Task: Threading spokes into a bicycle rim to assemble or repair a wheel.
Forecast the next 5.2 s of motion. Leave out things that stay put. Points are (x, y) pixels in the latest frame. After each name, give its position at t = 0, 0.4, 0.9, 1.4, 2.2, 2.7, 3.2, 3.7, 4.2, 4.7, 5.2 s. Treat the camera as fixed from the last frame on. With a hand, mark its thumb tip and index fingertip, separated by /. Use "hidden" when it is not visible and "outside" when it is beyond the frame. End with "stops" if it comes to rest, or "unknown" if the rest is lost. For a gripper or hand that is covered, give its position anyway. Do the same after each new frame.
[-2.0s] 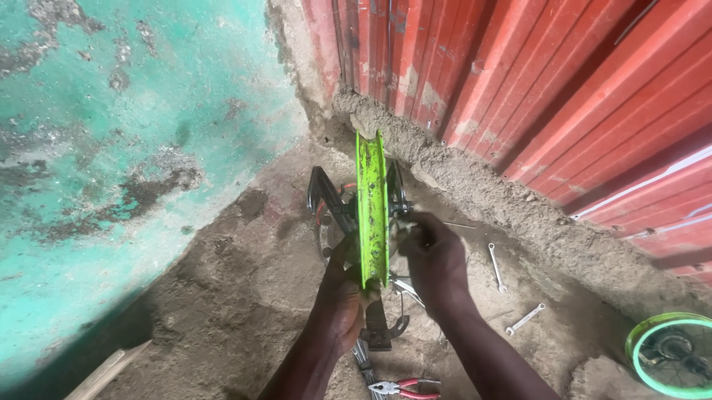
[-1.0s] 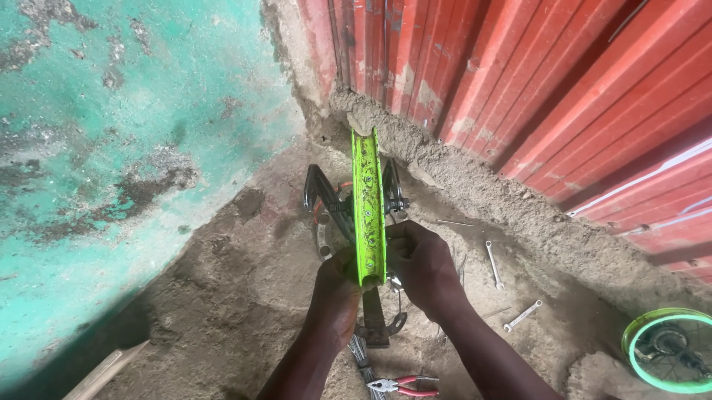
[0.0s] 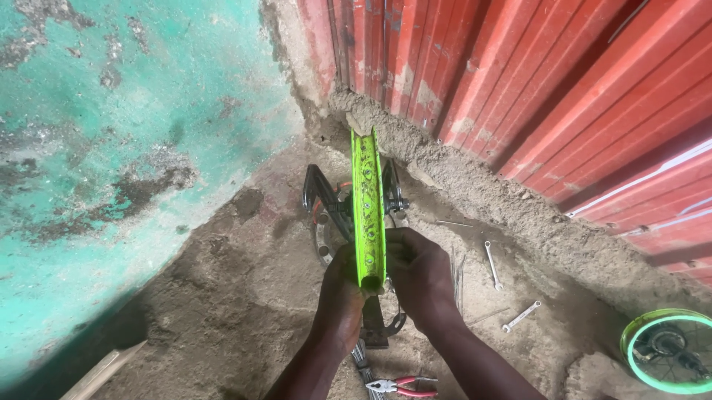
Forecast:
left hand: (377, 287)/(376, 246) (369, 267)/(379, 260) (366, 270)/(374, 248) (364, 274)/(374, 248) (360, 259)/(372, 249) (368, 262)/(377, 253) (368, 266)/(362, 266) (357, 253)/(375, 254) (371, 266)/(386, 262) (368, 261)/(363, 264) (362, 265)/(374, 260)
right hand: (389, 253)/(375, 242) (405, 240)/(407, 217) (383, 252)/(376, 238) (389, 255)/(373, 251) (396, 245)/(375, 239) (392, 250)/(378, 256) (372, 253)/(360, 245) (398, 244)/(392, 220) (385, 248)/(389, 265) (386, 250)/(367, 259) (404, 249)/(394, 220)

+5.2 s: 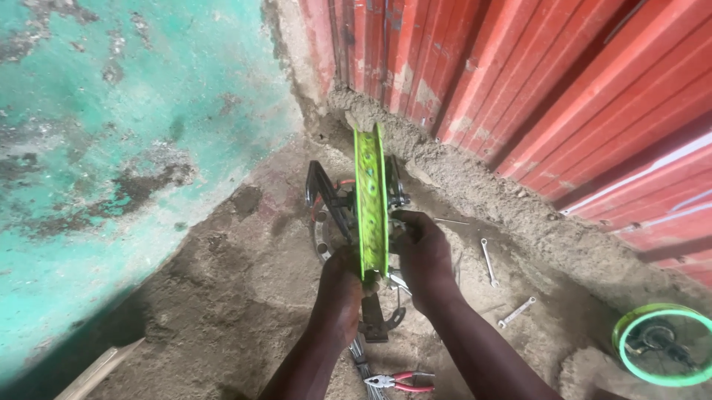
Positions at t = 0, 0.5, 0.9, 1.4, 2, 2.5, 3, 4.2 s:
left hand: (363, 259)/(375, 254) (369, 267)/(379, 245) (369, 265)/(369, 242) (357, 255)/(361, 234) (365, 245)/(368, 244) (341, 235)/(357, 247) (329, 246)/(350, 231) (357, 248)/(367, 245)
right hand: (405, 242)/(395, 215) (389, 245)/(376, 229) (397, 245)/(388, 257) (403, 231)/(392, 223) (385, 245)/(377, 227) (396, 240)/(389, 228) (418, 231)/(399, 238) (373, 254)/(374, 264)

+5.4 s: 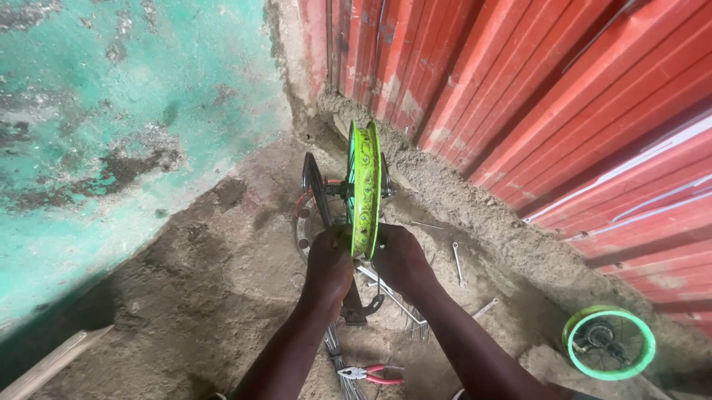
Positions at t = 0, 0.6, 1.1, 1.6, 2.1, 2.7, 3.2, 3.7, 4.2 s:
left hand: (354, 227)/(355, 219) (351, 231)/(351, 226) (347, 236)/(358, 227) (349, 234)/(364, 231) (352, 235)/(372, 238) (351, 235)/(370, 239) (348, 240)/(361, 215) (349, 232)/(356, 221) (349, 234)/(362, 228)
right hand: (367, 244)/(359, 251) (366, 248)/(361, 252) (367, 243)/(364, 248) (372, 243)/(362, 246) (365, 243)/(360, 250) (368, 240)/(357, 247) (387, 243)/(371, 243) (387, 227)/(378, 215) (384, 223)/(372, 222)

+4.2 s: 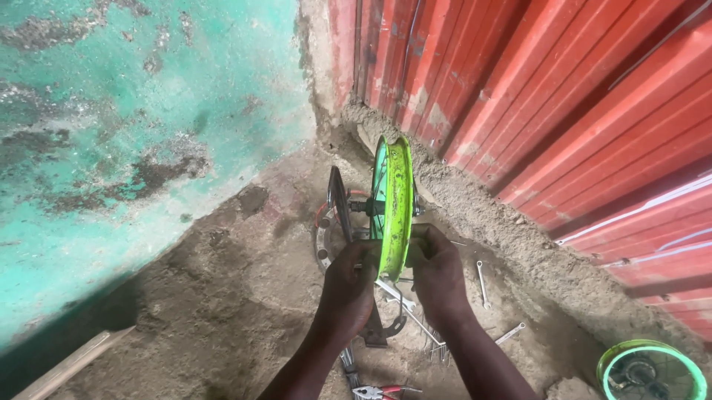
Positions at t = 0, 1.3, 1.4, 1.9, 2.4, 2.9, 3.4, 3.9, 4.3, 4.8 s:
left hand: (374, 254)/(387, 248) (377, 264)/(379, 249) (376, 267)/(379, 252) (380, 265)/(380, 243) (382, 267)/(379, 238) (382, 270)/(385, 253) (384, 271)/(384, 249) (378, 280)/(381, 244) (375, 279)/(381, 259) (377, 259)/(381, 271)
right hand: (411, 244)/(398, 243) (395, 257)/(393, 240) (393, 255)/(391, 239) (404, 259)/(396, 246) (399, 255)/(394, 236) (400, 256)/(392, 241) (395, 256)/(387, 241) (396, 253)/(391, 238) (404, 247)/(397, 236) (397, 249)/(399, 231)

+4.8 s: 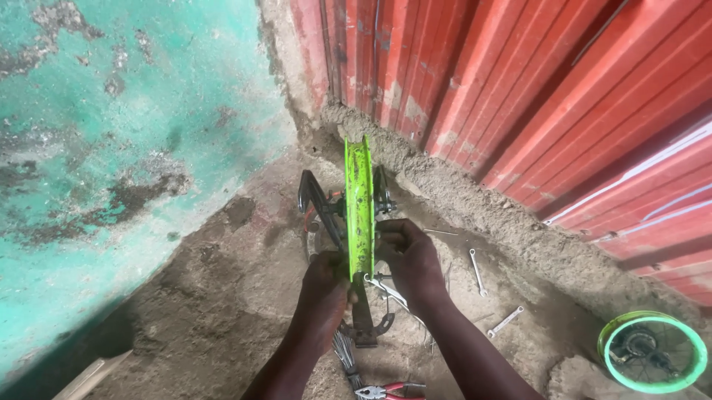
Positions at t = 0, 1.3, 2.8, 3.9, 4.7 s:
small round metal spoke wrench: hidden (376, 253) (380, 239) (374, 246) (384, 238)
left hand: (356, 260)/(361, 271) (366, 273)/(365, 269) (372, 262)/(374, 252) (374, 263)/(379, 256) (369, 257)/(375, 252)

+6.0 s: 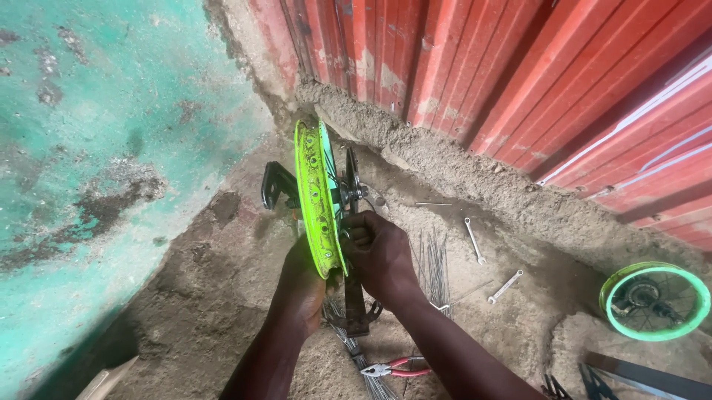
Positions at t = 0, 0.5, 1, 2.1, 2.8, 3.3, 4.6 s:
left hand: (343, 249)/(352, 247) (339, 245)/(351, 243) (334, 249)/(347, 244) (314, 246)/(327, 251) (330, 245)/(341, 246) (332, 253)/(344, 251) (328, 244)/(342, 242)
right hand: (343, 243)/(338, 226) (349, 236)/(350, 219) (349, 242)/(348, 228) (365, 217)/(359, 200) (346, 235)/(349, 219) (346, 241)/(341, 225) (348, 230)/(351, 221)

